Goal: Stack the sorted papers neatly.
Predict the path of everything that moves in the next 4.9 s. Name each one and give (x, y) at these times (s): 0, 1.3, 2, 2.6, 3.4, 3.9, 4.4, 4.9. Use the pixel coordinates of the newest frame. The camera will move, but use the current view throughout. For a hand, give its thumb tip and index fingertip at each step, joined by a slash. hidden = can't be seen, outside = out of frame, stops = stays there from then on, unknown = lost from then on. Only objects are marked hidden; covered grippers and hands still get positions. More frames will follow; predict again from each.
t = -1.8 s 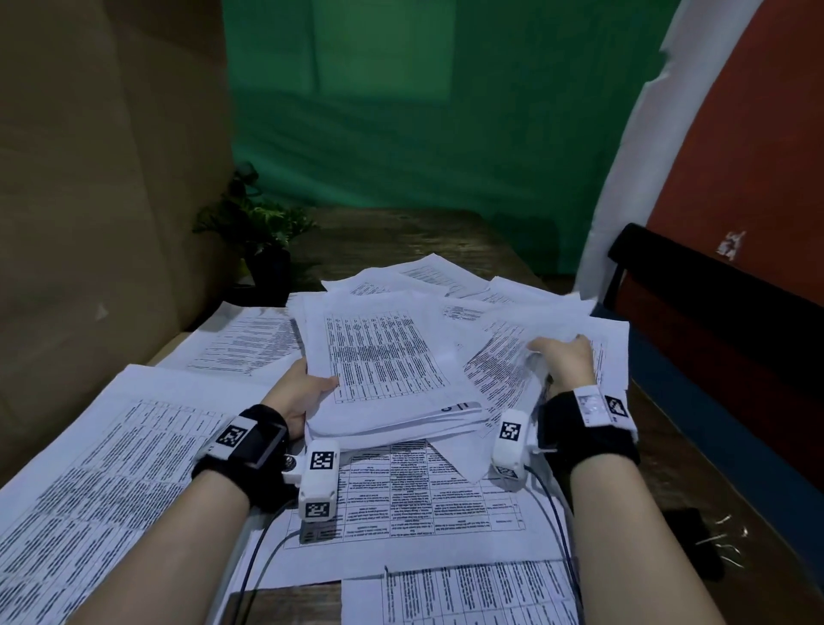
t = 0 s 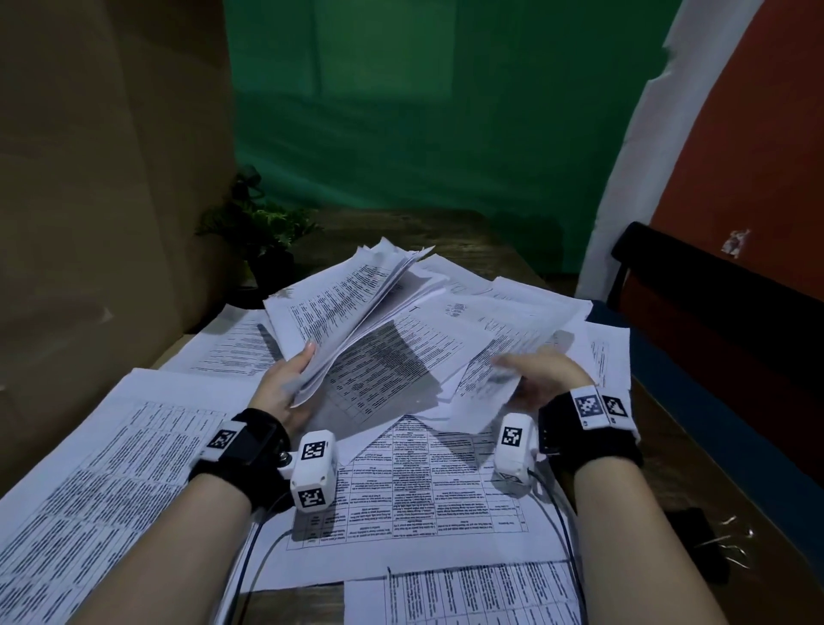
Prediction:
thick stack of printed papers marked IT: (345, 307) (385, 362) (322, 273) (340, 292) (375, 330) (380, 384) (386, 356) (343, 294)
few printed sheets marked IT: hidden hidden (406, 357) (465, 344) (533, 282) (419, 321) hidden hidden
left hand: (313, 341)/(322, 344) (347, 383)/(351, 375) (299, 325)/(310, 325) (305, 340)/(309, 342) (335, 359)/(339, 355) (315, 344)/(339, 361) (336, 375)/(334, 369) (312, 336)/(314, 345)
right hand: (483, 365)/(503, 367) (455, 377)/(446, 381) (409, 374)/(413, 377) (519, 363)/(526, 363) (574, 314)/(567, 319) (481, 350)/(469, 349) (463, 334)/(451, 350) (439, 341)/(436, 353)

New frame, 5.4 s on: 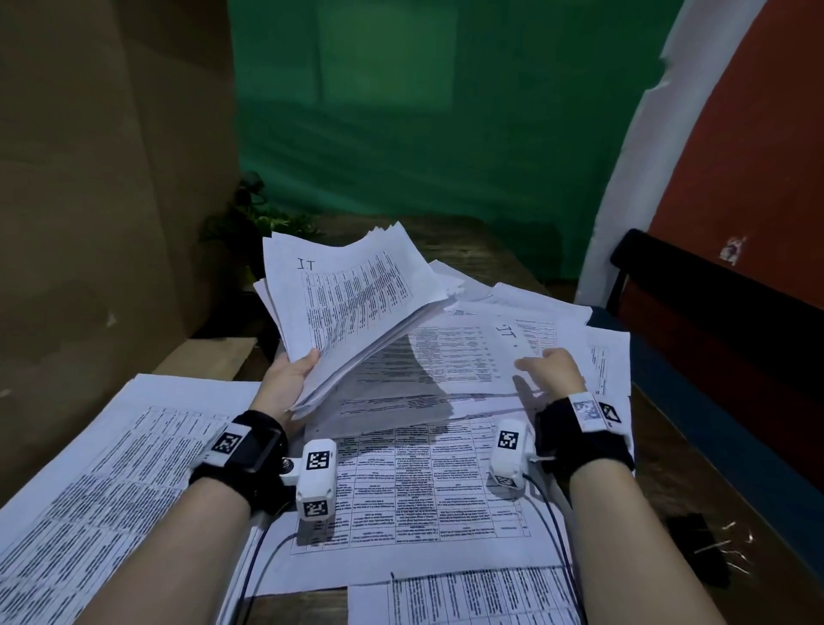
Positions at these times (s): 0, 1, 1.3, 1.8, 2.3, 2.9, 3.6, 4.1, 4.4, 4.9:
thick stack of printed papers marked IT: (354, 303) (358, 307) (364, 311) (375, 344) (385, 361) (392, 304) (435, 305) (446, 315) (490, 180) (404, 274)
few printed sheets marked IT: (457, 354) (474, 324) (470, 351) (565, 283) (407, 330) hidden hidden hidden hidden hidden
left hand: (316, 349)/(319, 342) (316, 346)/(318, 341) (319, 345)/(328, 346) (327, 372)/(337, 370) (329, 354)/(350, 361) (337, 341)/(332, 324) (335, 210)/(313, 196) (353, 260)/(353, 258) (384, 126)/(396, 119) (350, 305)/(355, 294)
right hand: (513, 367)/(528, 362) (539, 363)/(533, 360) (502, 374)/(505, 376) (558, 334)/(562, 331) (415, 399)/(423, 390) (463, 327)/(465, 330) (501, 217)/(507, 203) (513, 269)/(498, 259) (550, 105)/(542, 155) (496, 276)/(483, 303)

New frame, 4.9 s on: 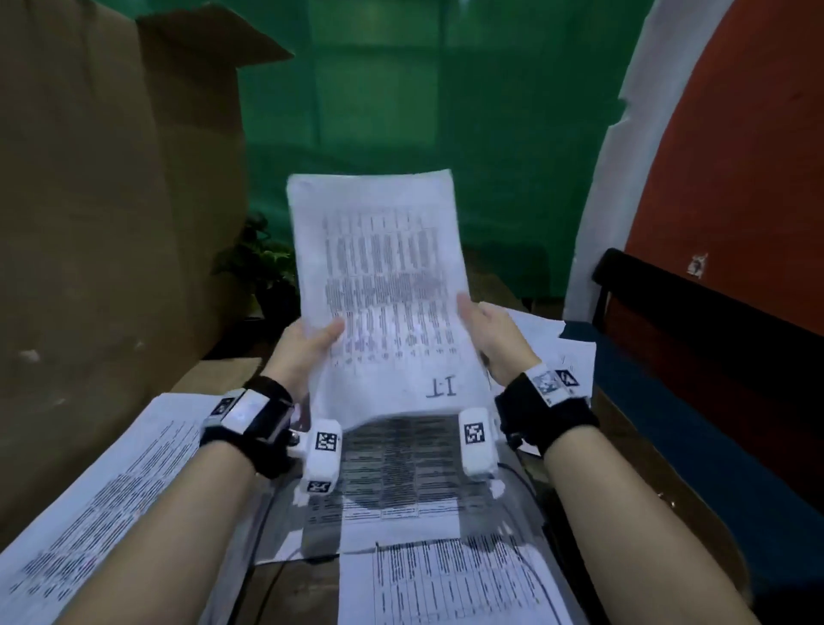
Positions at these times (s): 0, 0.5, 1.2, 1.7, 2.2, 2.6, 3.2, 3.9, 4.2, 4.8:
thick stack of printed papers marked IT: (384, 296) (332, 327) (366, 354) (390, 398) (386, 299) (405, 338) (389, 327) (162, 574) (130, 502) (130, 502)
sheet with printed table: (399, 477) (395, 474) (419, 415) hidden hidden hidden hidden hidden hidden hidden
printed sheet with handwritten marks: (444, 577) (444, 577) (444, 577) (444, 577) (444, 577) (444, 577) (444, 577) (444, 577) (432, 547) (337, 410)
single printed sheet: hidden hidden hidden hidden hidden hidden hidden (394, 394) (394, 394) (449, 383)
left hand: (340, 323)/(345, 314) (312, 362)/(331, 364) (333, 378)/(339, 366) (350, 389)/(348, 393) (336, 319)/(341, 313) (327, 266)/(328, 252) (361, 333)/(351, 323) (294, 294)/(306, 293) (374, 454)/(346, 446) (296, 285)/(323, 266)
right hand: (459, 295)/(449, 317) (425, 417)/(434, 393) (437, 364)/(427, 371) (429, 373)/(437, 393) (453, 344)/(448, 322) (447, 292)/(448, 262) (428, 355)/(429, 350) (236, 504)/(237, 503) (430, 383)/(454, 375) (480, 387)/(485, 392)

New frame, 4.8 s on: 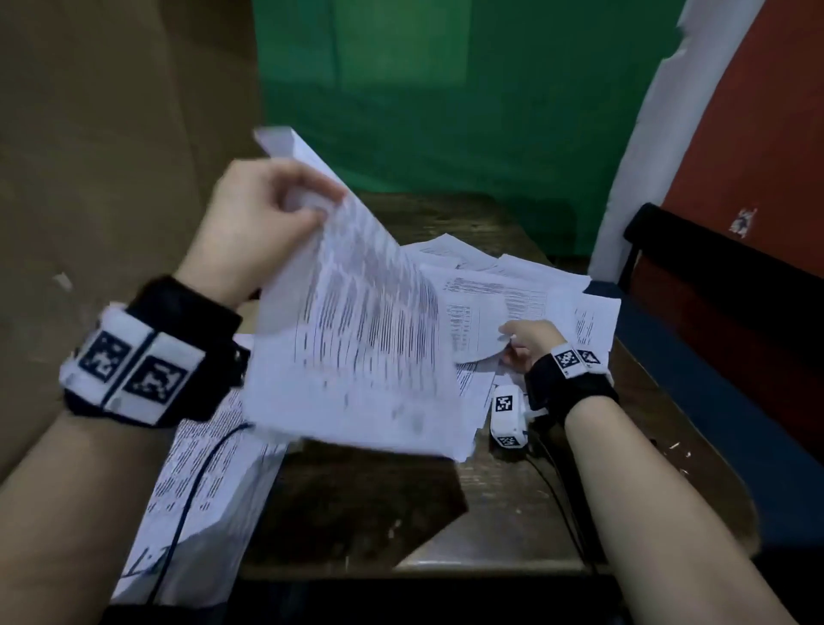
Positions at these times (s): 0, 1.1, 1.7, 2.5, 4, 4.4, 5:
loose stack of printed papers: (360, 322) (374, 338) (356, 310) (392, 352) (380, 295) (404, 353) (407, 354)
single printed sheet: (470, 325) (395, 305) hidden hidden hidden hidden hidden
single printed sheet: (509, 296) (509, 296) (490, 300) (446, 286) hidden hidden hidden
single printed sheet: hidden hidden hidden hidden (479, 261) (450, 294) (407, 343)
left hand: (317, 213)/(345, 194) (336, 305)/(346, 307) (311, 306)/(317, 307) (335, 337)/(338, 313) (332, 313)/(331, 306) (342, 345)/(353, 341) (366, 346)/(362, 335)
right hand: (500, 336)/(504, 341) (418, 359)/(405, 346) (477, 306)/(482, 309) (472, 297)/(467, 286) (486, 314)/(486, 316) unknown

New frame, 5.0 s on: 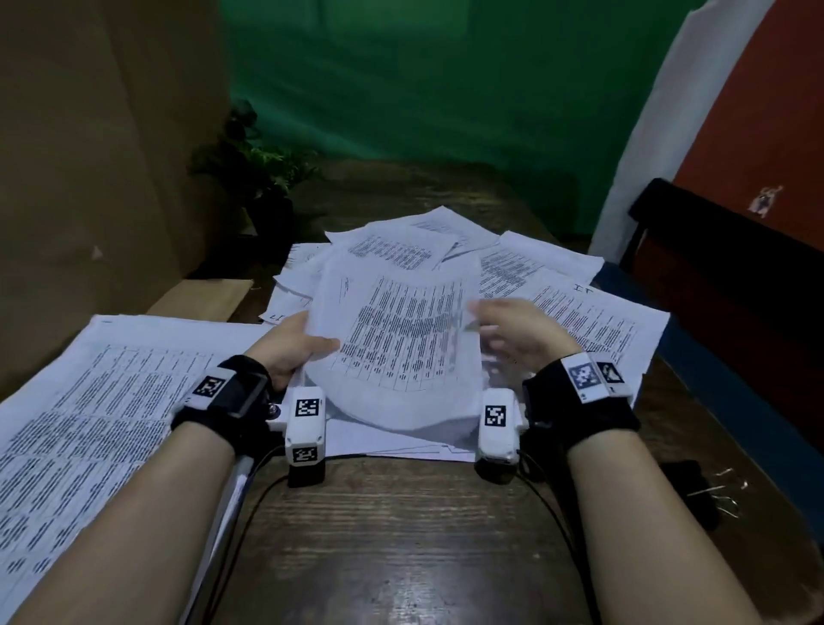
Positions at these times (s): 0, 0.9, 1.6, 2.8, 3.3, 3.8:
loose stack of printed papers: (399, 348) (379, 298) (375, 337) (387, 328) (371, 309) (351, 297)
printed sheet marked IT: (599, 325) (628, 255) (380, 324) hidden hidden hidden
fanned bunch of printed sheets: hidden hidden (518, 272) (515, 265) (564, 254) (632, 181)
left hand: (350, 339)/(345, 324) (312, 315)/(319, 304) (318, 285)/(339, 302) (320, 336)/(325, 325) (310, 329)/(312, 312) (295, 319)/(300, 298)
right hand: (469, 303)/(468, 313) (620, 296)/(618, 290) (417, 322)/(446, 328) (503, 289)/(509, 293) (541, 299)/(540, 301) (560, 276)/(561, 268)

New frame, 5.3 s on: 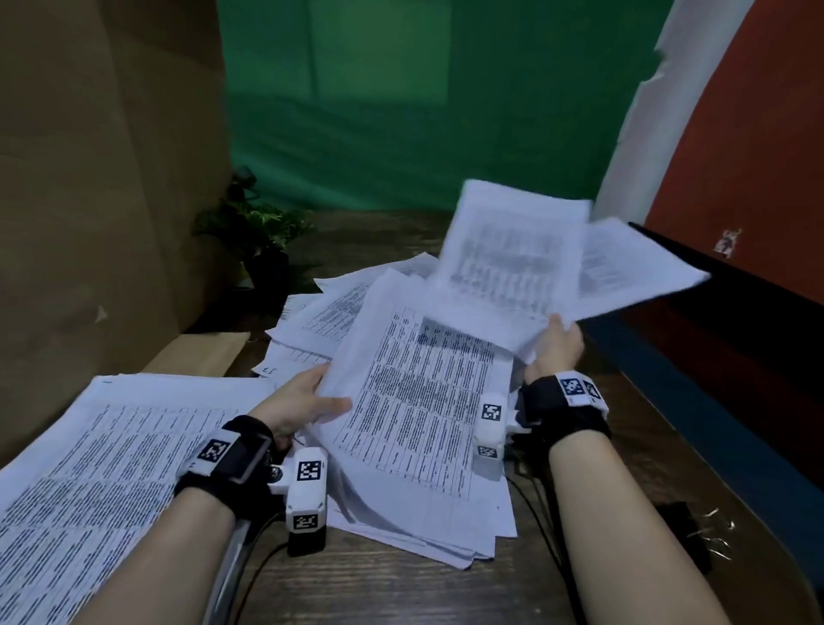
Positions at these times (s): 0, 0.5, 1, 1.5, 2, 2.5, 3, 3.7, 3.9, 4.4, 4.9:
loose stack of printed papers: (412, 406) (381, 388) (390, 360) (388, 320) (395, 241) (390, 253) (389, 252) (445, 324) (449, 326) (444, 340) (428, 356)
printed sheets marked ADMIN: (283, 354) (283, 354) (283, 354) (283, 354) (283, 354) (283, 354) (283, 354) (338, 359) (343, 359) (338, 318) (321, 158)
fanned bunch of printed sheets: (541, 264) (411, 304) (414, 336) hidden hidden hidden hidden hidden hidden hidden hidden
left hand: (351, 405)/(353, 379) (314, 382)/(327, 378) (315, 398)/(329, 382) (336, 354)/(330, 332) (306, 203)/(283, 185) (310, 263)/(316, 264) (337, 297)/(342, 302) (304, 318)/(279, 321) (311, 337)/(281, 340) (300, 305)/(301, 305) (245, 179)/(230, 193)
right hand: (549, 318)/(550, 318) (474, 340)/(467, 347) (498, 361)/(491, 370) (439, 319)/(451, 336) (439, 194)/(460, 181) (430, 240)/(434, 246) (417, 295)/(423, 288) (477, 346)/(480, 340) (484, 356)/(486, 357) (482, 369)/(495, 358) (465, 271)/(470, 299)

